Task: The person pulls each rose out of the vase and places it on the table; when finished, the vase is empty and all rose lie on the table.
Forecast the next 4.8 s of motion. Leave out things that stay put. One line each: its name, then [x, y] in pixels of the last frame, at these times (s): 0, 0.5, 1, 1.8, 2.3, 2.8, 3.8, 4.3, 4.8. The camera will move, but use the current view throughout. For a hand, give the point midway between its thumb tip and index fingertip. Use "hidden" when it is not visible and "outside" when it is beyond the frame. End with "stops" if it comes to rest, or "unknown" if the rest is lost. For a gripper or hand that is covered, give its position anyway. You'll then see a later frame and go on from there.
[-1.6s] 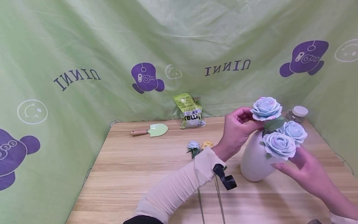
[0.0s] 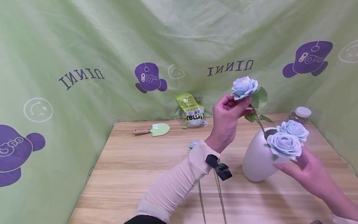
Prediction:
light blue rose: [244, 88] [232, 84] [224, 81] [208, 82] [203, 85] [200, 87] [192, 91] [187, 93] [186, 103]
left hand: [250, 97] [239, 91] [231, 90] [215, 88] [210, 90] [208, 92] [199, 95] [194, 98] [191, 109]

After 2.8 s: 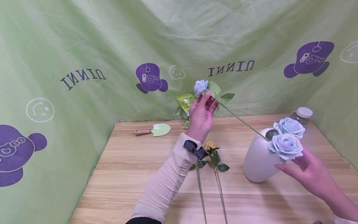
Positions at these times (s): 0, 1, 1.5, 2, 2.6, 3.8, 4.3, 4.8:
light blue rose: [201, 87] [193, 91] [188, 94] [187, 103] [186, 118] [184, 137] [182, 141] [185, 143]
left hand: [208, 92] [200, 96] [195, 98] [192, 109] [187, 124] [184, 145] [182, 149] [185, 151]

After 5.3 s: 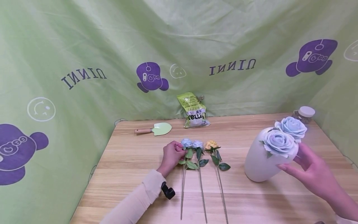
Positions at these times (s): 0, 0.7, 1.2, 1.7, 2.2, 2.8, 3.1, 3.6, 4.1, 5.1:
light blue rose: [279, 142] [279, 142] [279, 142] [279, 142] [279, 142] [279, 144] [281, 144] [280, 142] [277, 136] [268, 124]
left hand: [185, 151] [186, 155] [188, 150] [232, 145] [261, 141] [278, 146] [280, 146] [279, 145] [276, 139] [269, 129]

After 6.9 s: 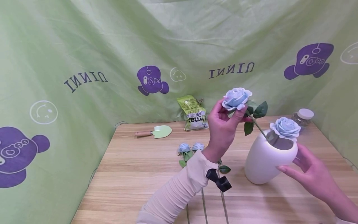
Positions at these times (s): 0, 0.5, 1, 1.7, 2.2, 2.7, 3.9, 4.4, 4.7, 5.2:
light blue rose: [237, 99] [219, 95] [207, 97] [200, 101] [201, 102] [198, 103] [195, 118] [188, 127] [179, 129] [170, 135]
left hand: [242, 102] [226, 95] [214, 97] [205, 100] [205, 101] [203, 102] [198, 123] [191, 131] [182, 132] [172, 140]

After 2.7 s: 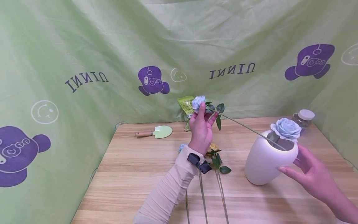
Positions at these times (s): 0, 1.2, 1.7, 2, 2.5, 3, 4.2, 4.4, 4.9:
light blue rose: [199, 103] [196, 118] [188, 127] [180, 129] [170, 135] [169, 143] [174, 147] stops
left hand: [204, 103] [199, 123] [191, 131] [182, 133] [172, 140] [171, 147] [173, 150] stops

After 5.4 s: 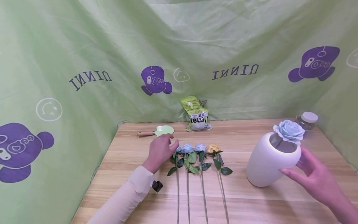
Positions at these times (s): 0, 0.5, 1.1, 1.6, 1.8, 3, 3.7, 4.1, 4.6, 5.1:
light blue rose: [289, 131] [289, 131] [289, 131] [290, 131] [289, 131] [276, 116] [270, 109] [264, 104] [250, 96] [236, 91]
left hand: [176, 140] [218, 132] [271, 128] [281, 139] [281, 141] [274, 126] [270, 118] [266, 113] [255, 103] [242, 97]

